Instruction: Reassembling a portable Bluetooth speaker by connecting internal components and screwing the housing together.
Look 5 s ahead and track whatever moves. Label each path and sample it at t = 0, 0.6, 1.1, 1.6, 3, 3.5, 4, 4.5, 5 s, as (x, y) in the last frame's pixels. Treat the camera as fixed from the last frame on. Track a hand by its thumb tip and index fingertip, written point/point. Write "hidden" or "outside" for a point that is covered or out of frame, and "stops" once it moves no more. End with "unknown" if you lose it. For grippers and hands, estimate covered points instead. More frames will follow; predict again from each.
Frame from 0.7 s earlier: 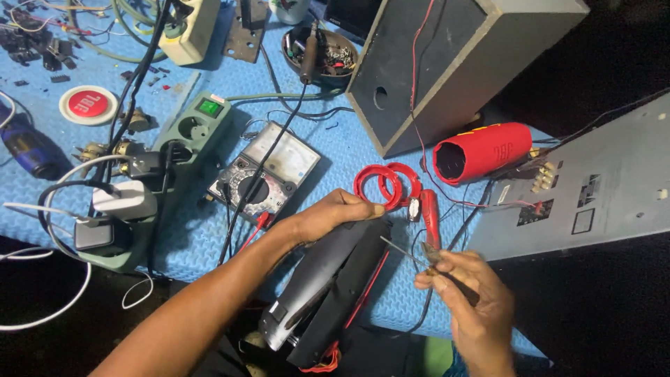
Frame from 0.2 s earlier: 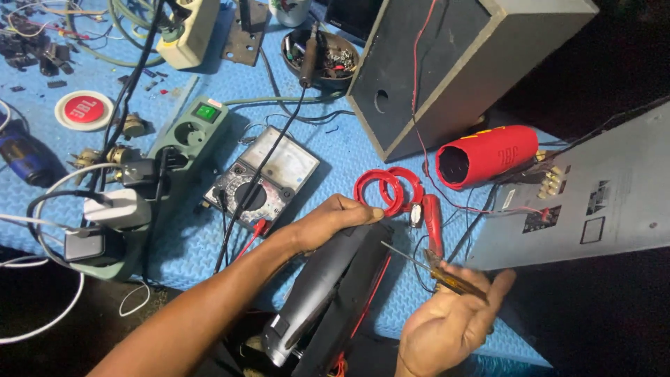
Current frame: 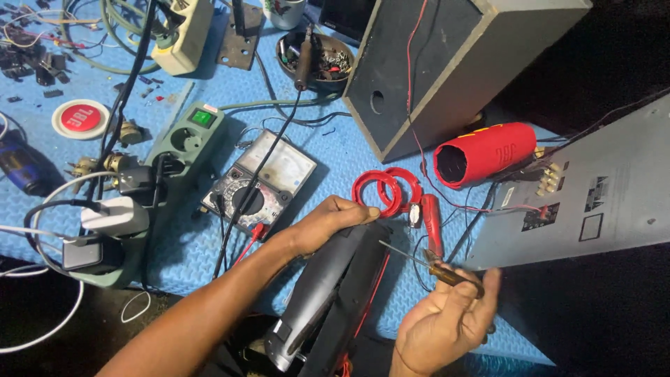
black cylindrical speaker housing: (328, 295) (330, 294) (332, 295) (334, 297) (332, 298) (335, 300) (340, 300) stops
small brown-handled screwdriver: (440, 272) (439, 270) (440, 270) (439, 272) (447, 275) (470, 313) (383, 344) (424, 338) (469, 332)
left hand: (377, 212)/(338, 224) (375, 214)/(352, 231) (376, 212)/(339, 223) (378, 213)/(339, 225) (380, 215)/(344, 229) (375, 212)/(331, 223) (370, 206)/(355, 232) (344, 245)/(358, 212) (352, 311)/(342, 233)
right hand: (466, 290)/(494, 275) (454, 284)/(498, 269) (460, 283)/(490, 263) (457, 287)/(482, 267) (467, 292)/(491, 277) (500, 321)/(519, 299) (340, 353)/(370, 293) (355, 341)/(375, 296) (481, 336)/(493, 302)

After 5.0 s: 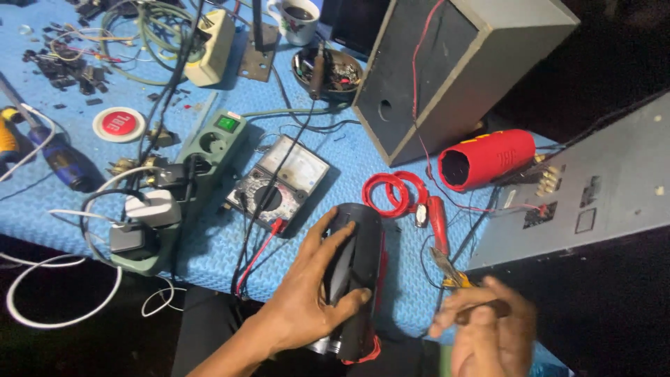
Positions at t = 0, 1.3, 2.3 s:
small brown-handled screwdriver: (473, 312) (392, 295) (387, 312)
yellow and black screwdriver: (6, 136) outside outside
left hand: (365, 292)/(355, 223) outside/(2, 121) outside
right hand: (484, 315)/(494, 284) (364, 315)/(376, 275) (359, 327)/(386, 288)

